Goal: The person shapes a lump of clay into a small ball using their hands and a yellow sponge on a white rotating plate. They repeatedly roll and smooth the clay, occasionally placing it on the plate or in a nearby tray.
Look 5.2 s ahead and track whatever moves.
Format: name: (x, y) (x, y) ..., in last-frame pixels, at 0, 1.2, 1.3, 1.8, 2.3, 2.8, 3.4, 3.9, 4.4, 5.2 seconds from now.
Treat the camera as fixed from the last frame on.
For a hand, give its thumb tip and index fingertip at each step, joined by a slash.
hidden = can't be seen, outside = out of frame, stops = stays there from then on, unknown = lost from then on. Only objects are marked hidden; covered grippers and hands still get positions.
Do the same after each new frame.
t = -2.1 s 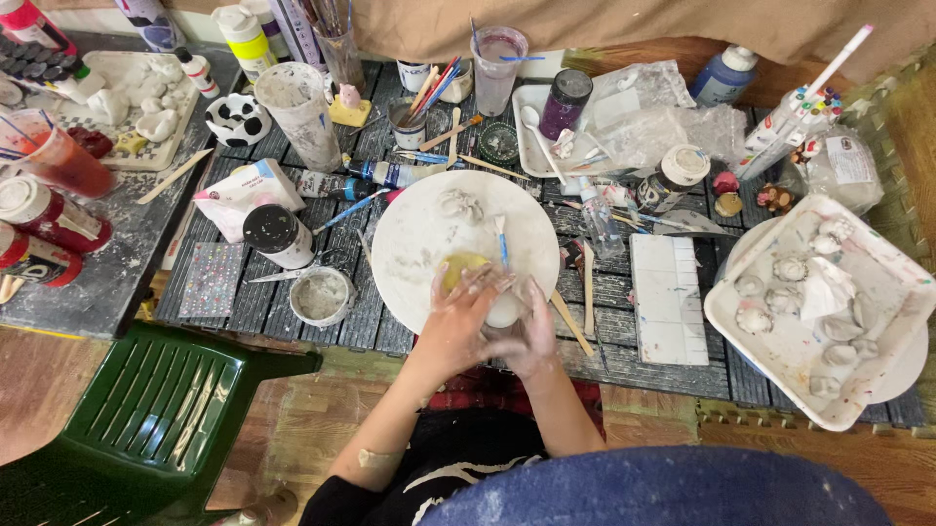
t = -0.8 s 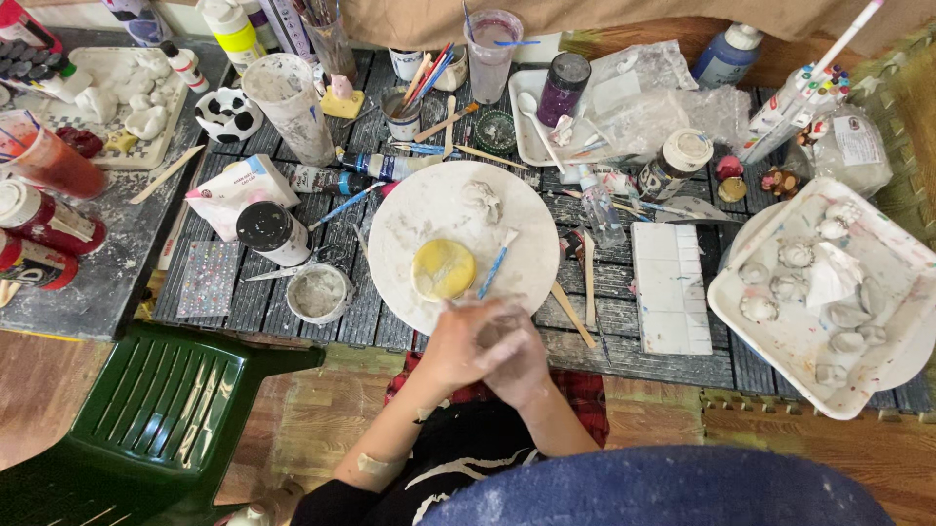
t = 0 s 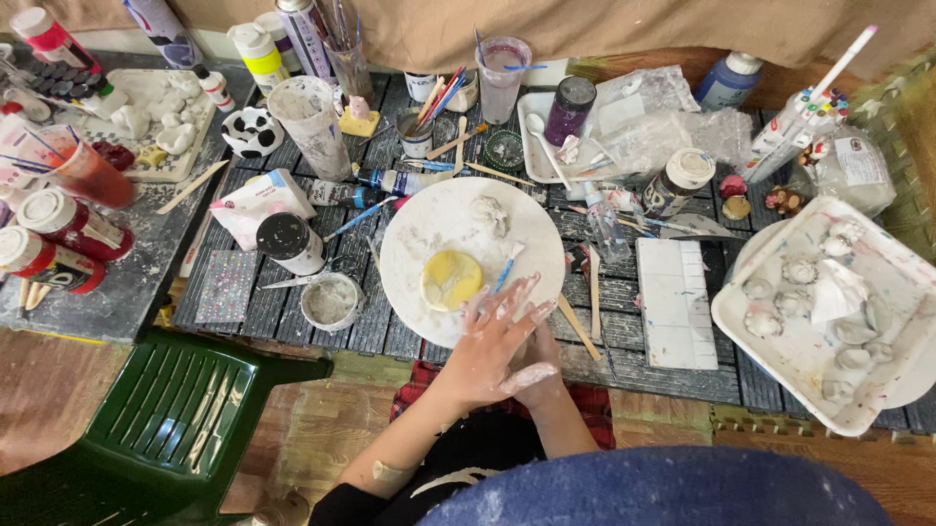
smooth gray clay ball: (488, 320) (490, 324) (491, 324) (481, 320) (484, 322) (487, 323) (485, 322) (434, 304) (397, 277) (420, 294)
left hand: (553, 371)/(545, 303) (488, 344)/(488, 304) (480, 346)/(488, 310) (485, 341)/(468, 297) (492, 346)/(462, 294) (496, 349)/(470, 294) (496, 345)/(468, 292) (445, 320)/(395, 277) (412, 291)/(354, 252) (429, 315)/(404, 281)
right hand: (517, 333)/(515, 294) (502, 326)/(492, 303) (507, 330)/(496, 298) (516, 326)/(488, 303) (491, 346)/(509, 308) (504, 347)/(514, 323) (522, 325)/(526, 324) (528, 288)/(548, 266) (471, 250)/(469, 236) (416, 319)/(415, 273)

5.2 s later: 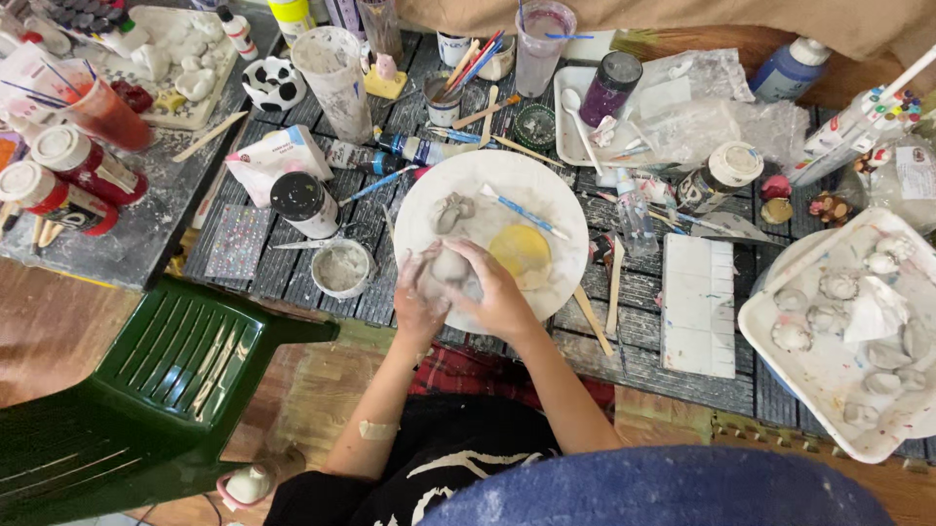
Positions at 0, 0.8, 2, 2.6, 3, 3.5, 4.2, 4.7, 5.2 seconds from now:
smooth gray clay ball: (450, 264) (513, 269) (546, 278) (560, 288) (567, 288) (468, 296) (565, 316) (480, 299) (496, 291)
left hand: (457, 287)/(434, 249) (489, 287)/(463, 250) (493, 283)/(470, 249) (492, 282)/(472, 252) (510, 294)/(492, 257) (443, 255)/(474, 255) (465, 282)/(488, 253) (444, 269)/(482, 266) (462, 277)/(489, 250)
right hand: (446, 290)/(450, 243) (491, 288)/(514, 242) (552, 259)/(542, 246) (594, 254)/(561, 266) (610, 252)/(572, 257) (537, 315)/(522, 262) (599, 310)/(572, 298) (516, 306)/(519, 286) (490, 313)/(508, 281)

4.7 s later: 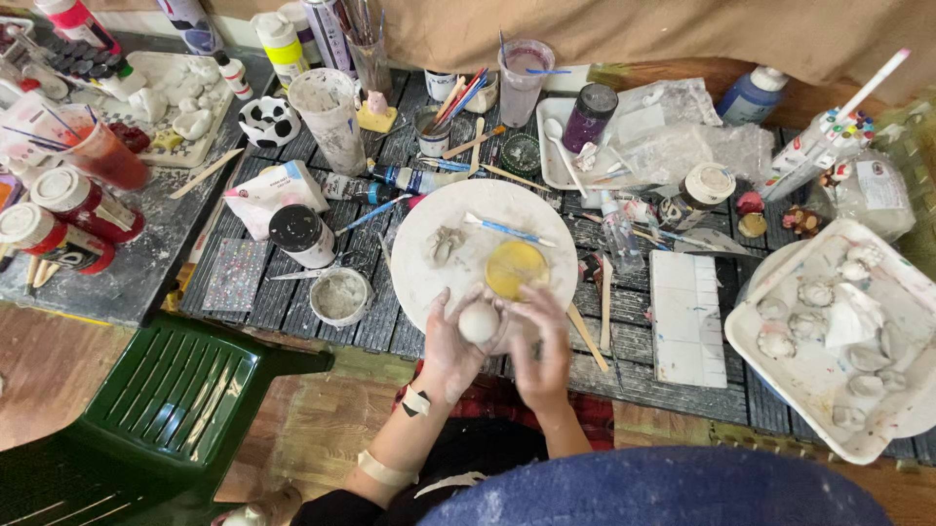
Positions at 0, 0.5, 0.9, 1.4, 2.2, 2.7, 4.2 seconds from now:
left hand: (443, 294)/(479, 290) (460, 299)/(485, 273) (451, 282)/(512, 279) (446, 286)/(485, 271) (455, 279)/(471, 259) (460, 278)/(498, 263) (462, 282)/(502, 279)
right hand: (513, 325)/(515, 305) (489, 333)/(504, 301) (477, 362)/(491, 310) (451, 318)/(455, 274) (462, 315)/(461, 279) (471, 316)/(473, 280) (493, 320)/(496, 285)

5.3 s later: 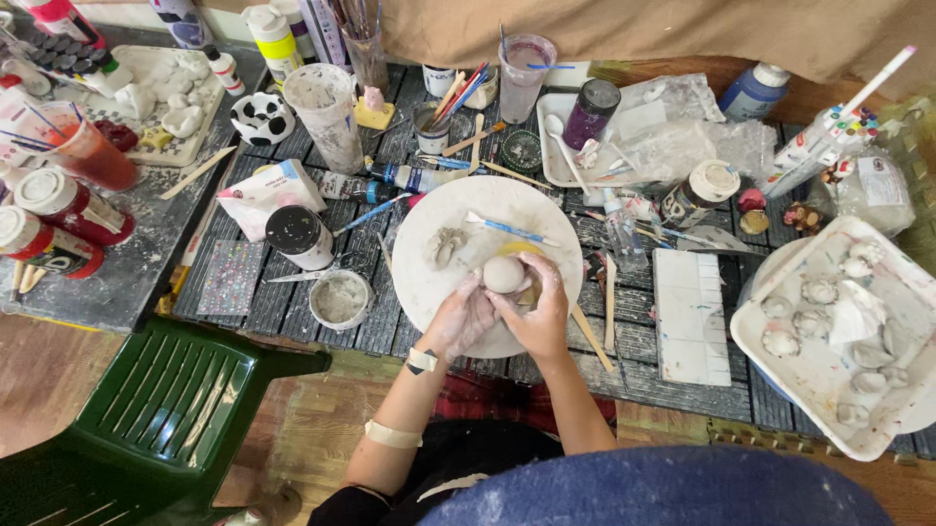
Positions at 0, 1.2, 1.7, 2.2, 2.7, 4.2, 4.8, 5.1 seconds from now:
smooth gray clay ball: (503, 275) (504, 280) (507, 281) (506, 291) (499, 295) (474, 293) stops
left hand: (477, 268)/(512, 266) (483, 281)/(502, 268) (490, 283)/(504, 270) (484, 279)/(516, 269) (473, 272)/(514, 273) (461, 271)/(485, 248) stops
right hand: (488, 294)/(526, 254) (494, 302)/(514, 261) (490, 308)/(525, 259) (493, 307)/(511, 274) (490, 310)/(505, 277) (546, 273)/(494, 277) (542, 271)/(494, 276) (539, 271)/(491, 275)

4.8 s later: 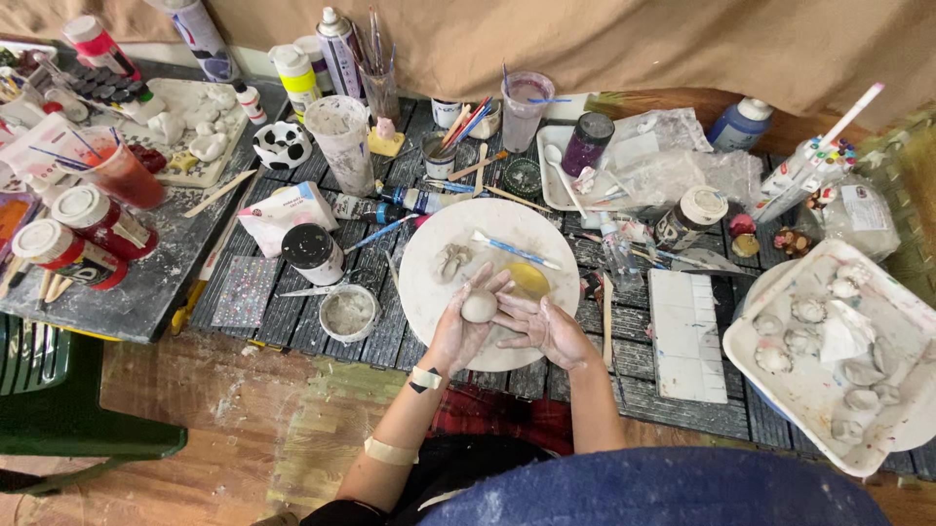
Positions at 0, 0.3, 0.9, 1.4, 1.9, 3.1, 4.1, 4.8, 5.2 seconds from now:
left hand: (467, 283)/(493, 264) (468, 284)/(492, 264) (475, 294)/(489, 266) (465, 286)/(494, 271) (456, 279)/(491, 271) (465, 294)/(499, 297) (463, 298)/(496, 294) stops
right hand: (545, 289)/(499, 294) (541, 288)/(495, 293) (533, 296)/(493, 294) (477, 341)/(485, 299) (480, 323)/(491, 284) stops

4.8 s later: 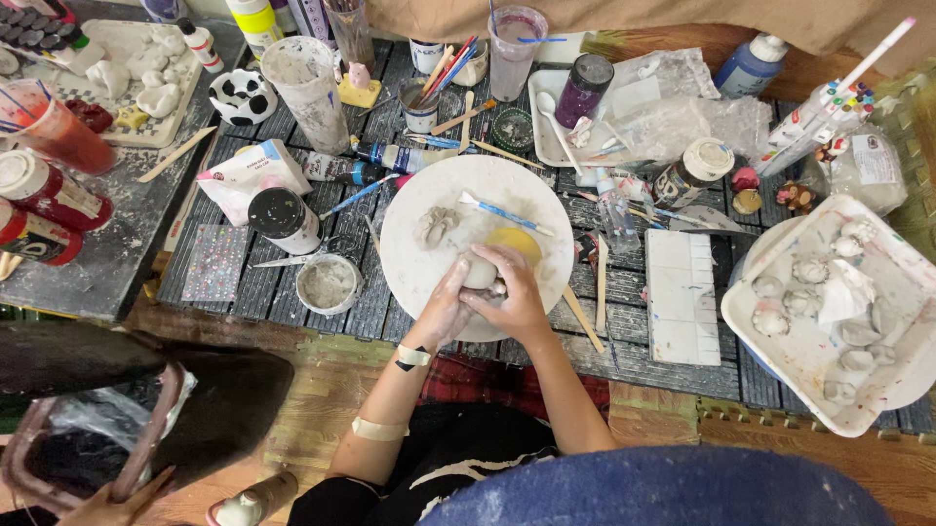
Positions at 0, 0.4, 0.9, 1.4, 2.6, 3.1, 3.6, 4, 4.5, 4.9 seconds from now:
smooth gray clay ball: (478, 272) (473, 273) (491, 266) (509, 254) (487, 265) stops
left hand: (459, 261)/(486, 254) (450, 256)/(486, 248) (471, 271)/(486, 246) (486, 281)/(489, 254) (479, 275)/(484, 253) (472, 274)/(475, 245) (468, 266)/(476, 244) (476, 272)/(481, 249) stops
right hand: (462, 298)/(477, 248) (466, 292)/(476, 252) (473, 283)/(492, 243) (485, 278)/(512, 232) (481, 285)/(495, 243) stops

